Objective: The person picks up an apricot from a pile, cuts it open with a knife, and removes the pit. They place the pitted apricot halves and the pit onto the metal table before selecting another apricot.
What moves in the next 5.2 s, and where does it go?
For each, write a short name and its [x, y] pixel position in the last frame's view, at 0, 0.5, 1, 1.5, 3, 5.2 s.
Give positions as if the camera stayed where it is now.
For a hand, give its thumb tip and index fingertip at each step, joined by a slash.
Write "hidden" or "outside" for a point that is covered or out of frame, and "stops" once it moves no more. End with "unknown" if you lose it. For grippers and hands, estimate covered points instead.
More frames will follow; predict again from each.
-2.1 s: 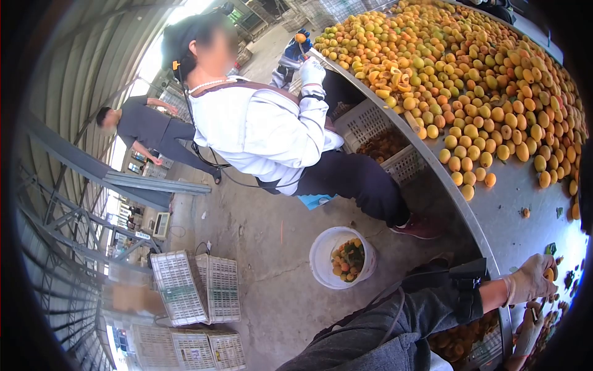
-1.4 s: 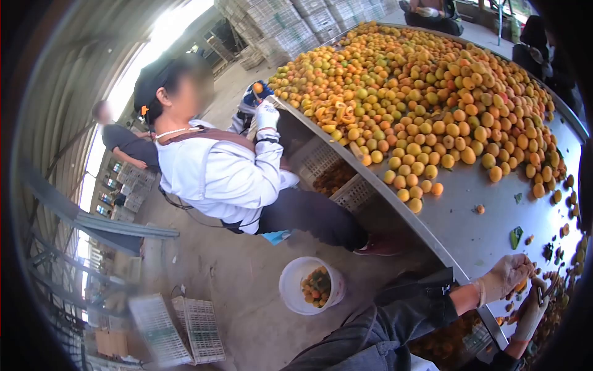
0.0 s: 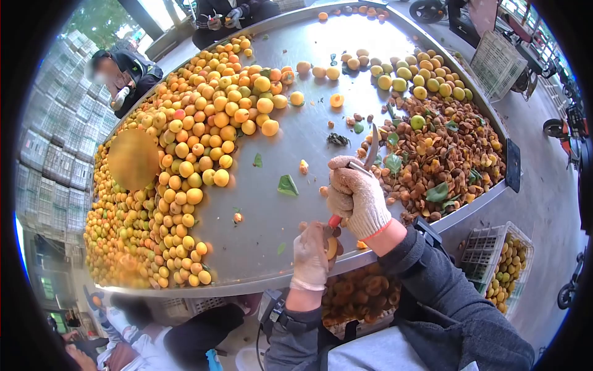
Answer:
curved knife with red handle: [366, 165] [369, 158] [320, 224] [322, 227] [325, 229] [334, 207]
orange apricot: [330, 247] [305, 229] hidden hidden hidden [288, 233]
left hand: [321, 225]/[332, 231] [285, 213]/[308, 209] [295, 211]/[307, 205] [295, 216]/[305, 207] [292, 219]/[303, 210] [273, 225]/[287, 214]
right hand: [340, 172]/[335, 164] [337, 176]/[329, 166] [316, 227]/[307, 216] [310, 231]/[305, 224] [312, 235]/[307, 232] [319, 217]/[317, 208]

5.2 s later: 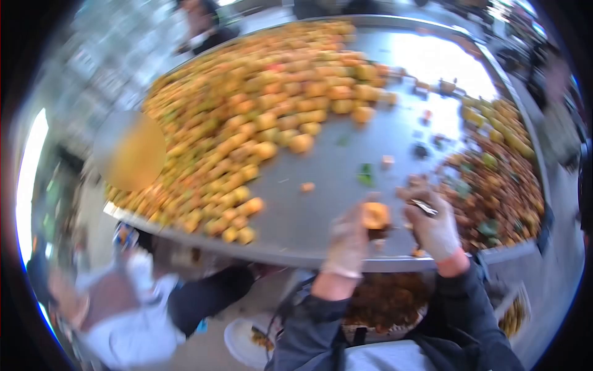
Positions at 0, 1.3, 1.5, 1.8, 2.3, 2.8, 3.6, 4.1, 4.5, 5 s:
curved knife with red handle: [423, 206] [519, 197] [524, 199] [526, 189] [534, 177] [514, 161] [419, 160] [437, 113] [457, 126] [486, 150]
cut apricot half: [431, 115] [431, 115] [431, 115] [431, 115] [431, 115] [431, 115] [405, 168] hidden hidden hidden
left hand: [366, 203]/[377, 198] [429, 275]/[427, 269] [405, 272]/[402, 238] [391, 250]/[390, 195] [387, 157]/[375, 138] [457, 201]/[459, 181] [328, 172]/[337, 169] [326, 170]/[335, 167] unknown
right hand: [406, 210]/[407, 202] [507, 195]/[505, 186] [512, 195]/[511, 188] [515, 183]/[512, 176] [523, 167]/[520, 161] [503, 156]/[500, 151] [415, 174]/[408, 169] [423, 116]/[421, 113] [363, 85]/[363, 89] [365, 155]/[360, 155]

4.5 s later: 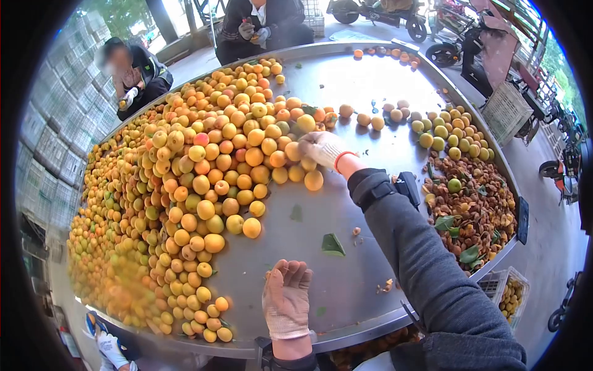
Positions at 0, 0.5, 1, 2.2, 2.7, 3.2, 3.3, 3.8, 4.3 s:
curved knife with red handle: [423, 175] [461, 199] [501, 229] [400, 290] [386, 302] [390, 308] [386, 308] [428, 277] [427, 279]
yellow apricot: hidden [296, 292] [324, 314] [362, 289] [369, 298] [383, 307] [388, 310] [390, 306] [374, 301]
yellow-orange apricot: hidden [352, 256] [411, 267] stops
yellow apricot: hidden [311, 268] [325, 287] stops
blemished orange apricot: hidden [282, 270] [295, 286] stops
small yellow apricot: hidden [263, 259] [235, 283] stops
right hand: [305, 145]/[305, 148] [327, 240]/[321, 237] [498, 214]/[485, 209] [394, 299]/[388, 295] [383, 307]/[375, 295] [388, 319]/[377, 316] [389, 330]/[379, 332] [417, 305]/[410, 294] [415, 305]/[404, 293]

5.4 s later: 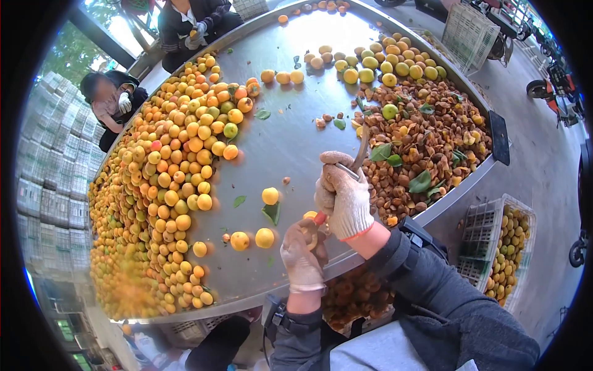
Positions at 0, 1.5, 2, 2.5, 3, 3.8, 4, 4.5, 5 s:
curved knife with red handle: [354, 167] [399, 146] [432, 139] [359, 179] [323, 209] [313, 244] stops
yellow-orange apricot: [343, 207] [343, 207] [345, 206] [317, 221] [296, 226] [284, 236] [299, 238] [302, 236] [297, 238]
left hand: [294, 224]/[307, 220] [318, 236]/[306, 223] [353, 208]/[330, 197] [312, 230]/[304, 208] [301, 239]/[282, 210] [290, 248]/[276, 221] [311, 244]/[281, 221] [320, 245]/[291, 225] [319, 244]/[289, 226]
right hand: [327, 170]/[324, 159] [375, 150]/[373, 157] [413, 139]/[408, 144] [351, 198]/[345, 193] [320, 226]/[316, 219] [315, 252]/[307, 246] stops

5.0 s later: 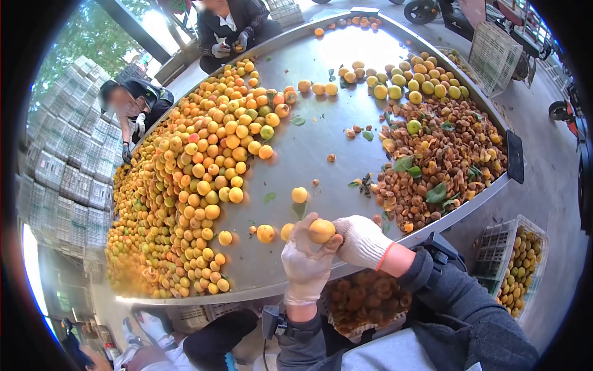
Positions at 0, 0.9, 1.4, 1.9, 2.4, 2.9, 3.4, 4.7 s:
curved knife with red handle: [338, 236] [335, 239] [356, 212] [365, 232] [393, 189] [369, 181] [365, 180] [330, 213]
yellow-orange apricot: [322, 231] [317, 228] [294, 228] [309, 231] [342, 248] [329, 238] [317, 230] hidden
yellow apricot: [288, 232] [288, 232] [288, 232] [288, 232] [288, 232] [288, 232] [288, 232] [307, 225]
left hand: [340, 237]/[316, 218] [330, 237]/[310, 213] [315, 232]/[295, 211] [292, 227]/[302, 212] [321, 226]/[342, 233] [336, 230]/[347, 237] [301, 221]/[315, 218] [312, 229]/[303, 211]
right hand: [334, 243]/[329, 237] [328, 240]/[324, 231] [348, 237]/[341, 234] [357, 239]/[345, 236] [358, 197]/[354, 185] [339, 198]/[334, 189] [351, 182]/[345, 179] [324, 225]/[321, 219]

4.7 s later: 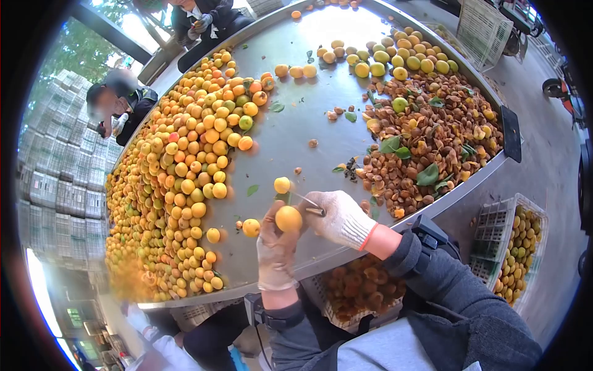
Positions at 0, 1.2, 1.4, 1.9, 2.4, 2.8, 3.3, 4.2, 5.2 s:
curved knife with red handle: [311, 205] [302, 236] [299, 231] [313, 220] [303, 230] [307, 230] stops
yellow apricot: [288, 219] [271, 226] [283, 229] [296, 223] [288, 228] [284, 224] [288, 225] stops
left hand: [292, 224]/[284, 204] [241, 230]/[259, 208] [259, 229]/[267, 207] [312, 231]/[283, 207] [304, 231]/[281, 213] [305, 233]/[284, 209] [300, 233]/[282, 207] [307, 229]/[282, 207] [304, 230]/[280, 208]
right hand: [306, 218]/[302, 212] [303, 243]/[295, 235] [302, 240]/[295, 232] [310, 234]/[306, 228] [304, 240]/[297, 230] [304, 234]/[294, 226] [307, 237]/[299, 226] [308, 233]/[301, 226] [314, 231]/[311, 226]

